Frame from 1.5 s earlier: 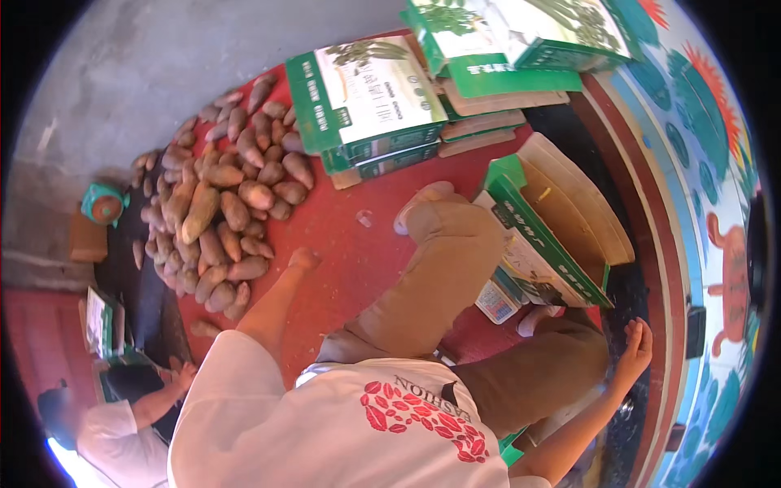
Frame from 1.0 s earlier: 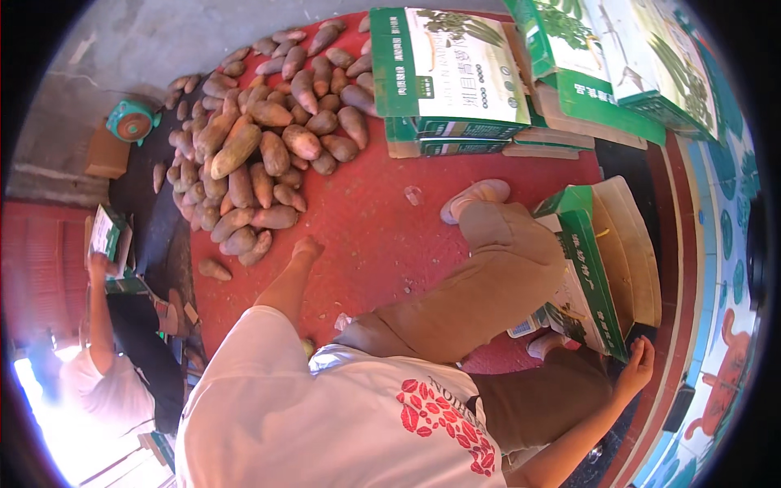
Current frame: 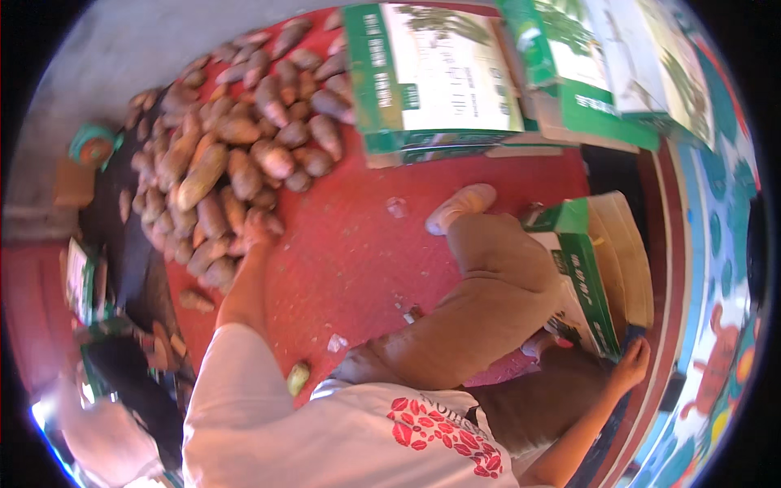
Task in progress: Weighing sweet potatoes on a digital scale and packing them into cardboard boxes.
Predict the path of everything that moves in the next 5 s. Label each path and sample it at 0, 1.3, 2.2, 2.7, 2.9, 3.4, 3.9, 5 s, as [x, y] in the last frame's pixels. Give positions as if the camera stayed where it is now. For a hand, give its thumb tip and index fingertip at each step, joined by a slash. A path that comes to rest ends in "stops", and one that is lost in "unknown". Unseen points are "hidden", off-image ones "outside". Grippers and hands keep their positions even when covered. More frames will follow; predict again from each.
reddish sweet potato: [269, 222] hidden [568, 192] [594, 290] stops
left hand: [275, 234]/[262, 213] [308, 245]/[299, 234] [556, 203]/[560, 159] [600, 262]/[617, 240] [556, 216]/[566, 200] [293, 239]/[293, 232] [295, 253]/[297, 249] [308, 247]/[308, 247]
right hand: [641, 342]/[643, 338] [632, 342]/[633, 341] [592, 350]/[596, 351] [592, 350]/[598, 350] [595, 346]/[602, 345] [595, 328]/[601, 326] outside outside

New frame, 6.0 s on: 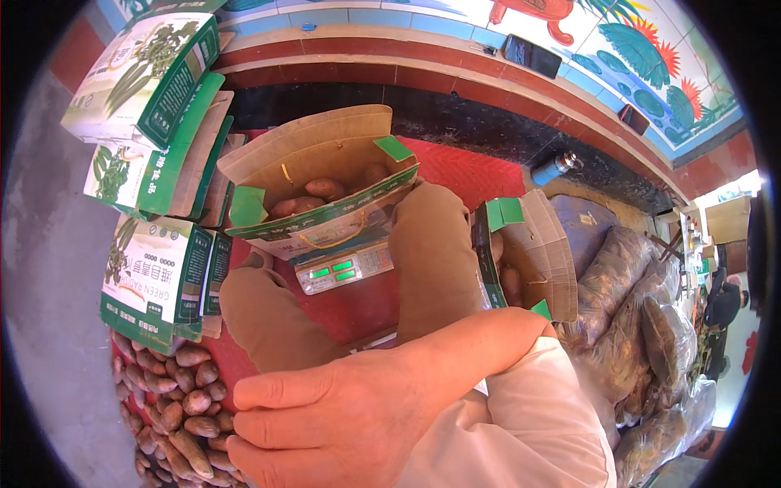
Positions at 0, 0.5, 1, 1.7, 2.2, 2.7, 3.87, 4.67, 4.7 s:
green and white carton of sweet potatoes: [522, 260] [522, 260] [522, 260] [546, 256] [528, 253] [495, 269] [518, 252] stops
left hand: [276, 398]/[275, 397] [272, 381]/[272, 381] [269, 379]/[266, 375] [205, 355]/[207, 351] [203, 376]/[204, 371] [248, 388]/[245, 383] [336, 375]/[334, 365] [323, 359]/[324, 352] [317, 361]/[319, 354]
right hand: outside/[281, 482] [481, 267]/[479, 251] [515, 239]/[517, 232] [472, 253]/[474, 243] [489, 236]/[492, 227] [468, 217]/[473, 203] [477, 205]/[476, 193] [477, 181]/[475, 175] [473, 176]/[472, 170]

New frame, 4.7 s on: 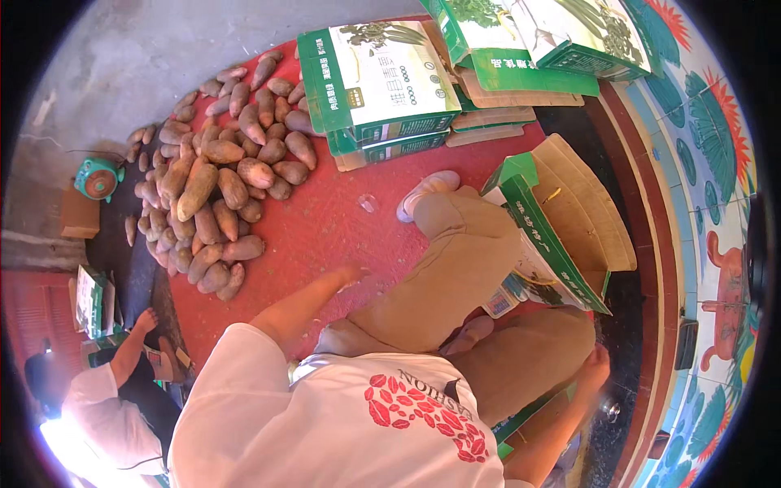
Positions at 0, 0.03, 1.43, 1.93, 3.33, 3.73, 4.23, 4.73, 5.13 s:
green and white carton of sweet potatoes: [533, 421] [533, 421] [533, 421] [533, 421] [533, 421] [533, 421] [533, 421] [544, 410] [540, 413]
left hand: [376, 283]/[380, 279] [370, 278]/[375, 275] [352, 270]/[347, 266] [347, 270]/[344, 267] [531, 176]/[521, 158] [528, 184]/[522, 165] [533, 182]/[524, 165] [536, 186]/[530, 167] [537, 201]/[536, 180]
right hand: [596, 351]/[598, 346] [599, 347]/[602, 342] [597, 259]/[597, 257] [597, 258]/[596, 256] [600, 253]/[602, 254] [609, 258]/[611, 258] [617, 335]/[617, 335] [565, 356]/[567, 359] [550, 340]/[553, 341]

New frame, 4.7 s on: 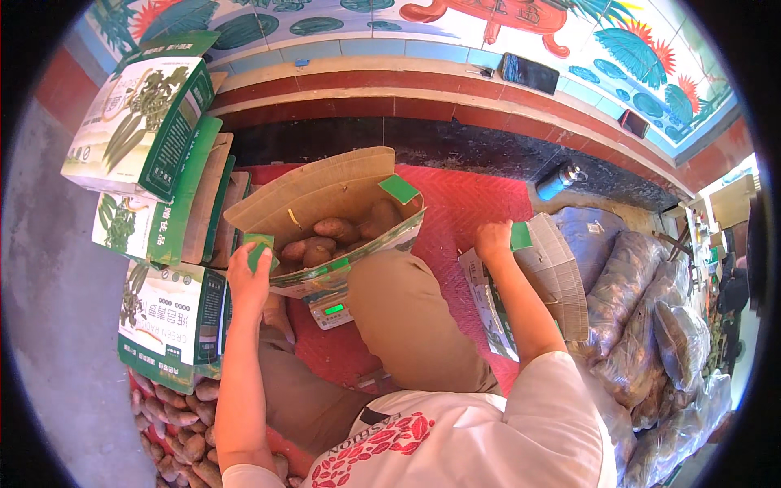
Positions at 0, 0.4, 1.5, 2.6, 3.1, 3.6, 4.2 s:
green and white carton of sweet potatoes: [525, 283] [529, 284] [530, 287] [544, 319] [550, 339] [544, 341] [562, 330]
left hand: [268, 253]/[254, 246] [282, 257]/[266, 245] [302, 270]/[285, 261] [305, 276]/[286, 265] [305, 281]/[287, 266] [304, 287]/[287, 267] [290, 285]/[281, 280]
right hand: [480, 237]/[486, 233] [459, 244]/[464, 238] [468, 247]/[474, 239] [497, 286]/[500, 280] [510, 308]/[512, 299] [499, 285]/[506, 279] [331, 182]/[332, 167]

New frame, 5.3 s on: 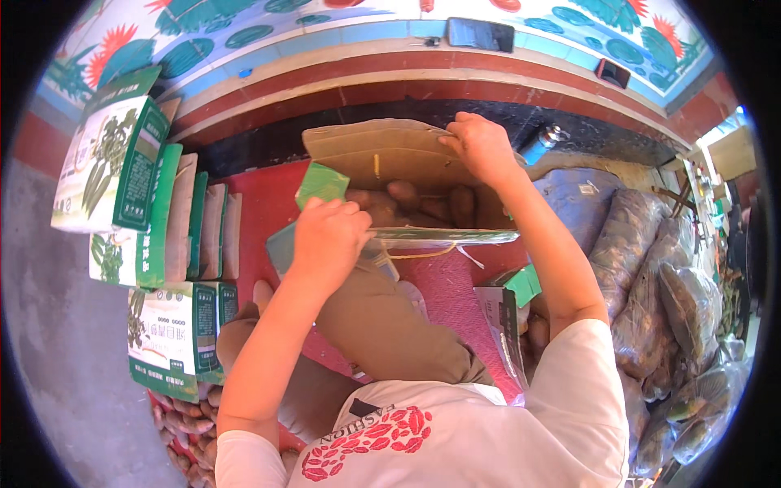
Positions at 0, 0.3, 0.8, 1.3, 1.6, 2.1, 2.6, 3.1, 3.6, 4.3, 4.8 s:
green and white carton of sweet potatoes: [409, 201] [481, 205] [492, 212] stops
empty green radish carton: [171, 332] [171, 332] [171, 332] [171, 332] [171, 332] [171, 332] [179, 327] [171, 332] [169, 373] [57, 336] [241, 240]
left hand: [371, 237]/[360, 234] [445, 233]/[438, 231] [306, 212]/[302, 206] [265, 241]/[253, 227] [257, 247]/[242, 234] [180, 299]/[170, 290] [179, 385]/[185, 386] [166, 380]/[167, 375] [146, 422]/[145, 417] outside/[100, 475] [136, 335]/[134, 307]
right hand: [448, 142]/[459, 140] [517, 164]/[525, 163] [496, 174]/[500, 162] [300, 184]/[299, 172] [293, 204]/[294, 197] [298, 201]/[299, 196] [286, 211]/[290, 208] [289, 215]/[294, 210] [289, 211]/[293, 207] [297, 190]/[301, 184] [372, 133]/[378, 140]

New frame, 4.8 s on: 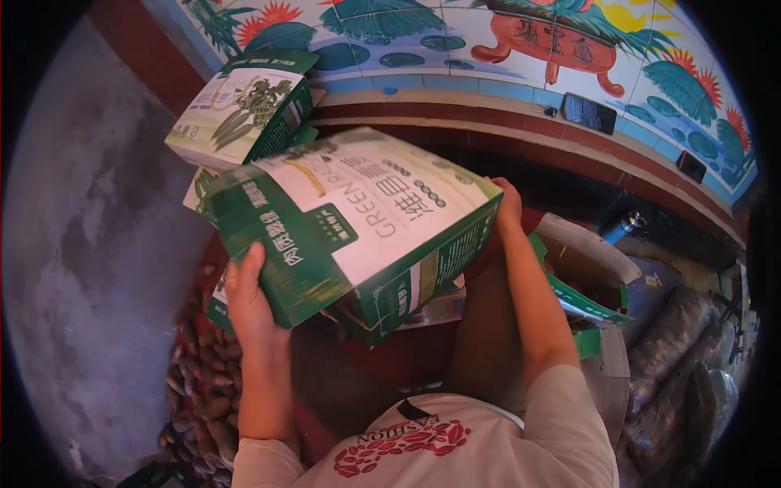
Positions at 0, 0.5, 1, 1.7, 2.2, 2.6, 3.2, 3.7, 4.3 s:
empty green radish carton: [360, 226] [390, 254] [393, 249] [407, 243] [381, 229] [388, 225] [398, 228] [393, 234] [392, 237]
left hand: [258, 247]/[264, 227] [328, 238]/[334, 229] [393, 255]/[385, 242] [378, 278]/[374, 278] [384, 270]/[386, 270] [397, 263]/[402, 262] [408, 266]/[411, 265] [403, 271]/[402, 266] [395, 268]/[396, 265]
right hand: [492, 178]/[494, 186] [489, 184]/[492, 191] [455, 199]/[462, 206] [472, 183]/[474, 193] [455, 196]/[461, 194] [435, 231]/[438, 225] [438, 249]/[436, 239] [435, 262]/[430, 248] [430, 262]/[422, 248]

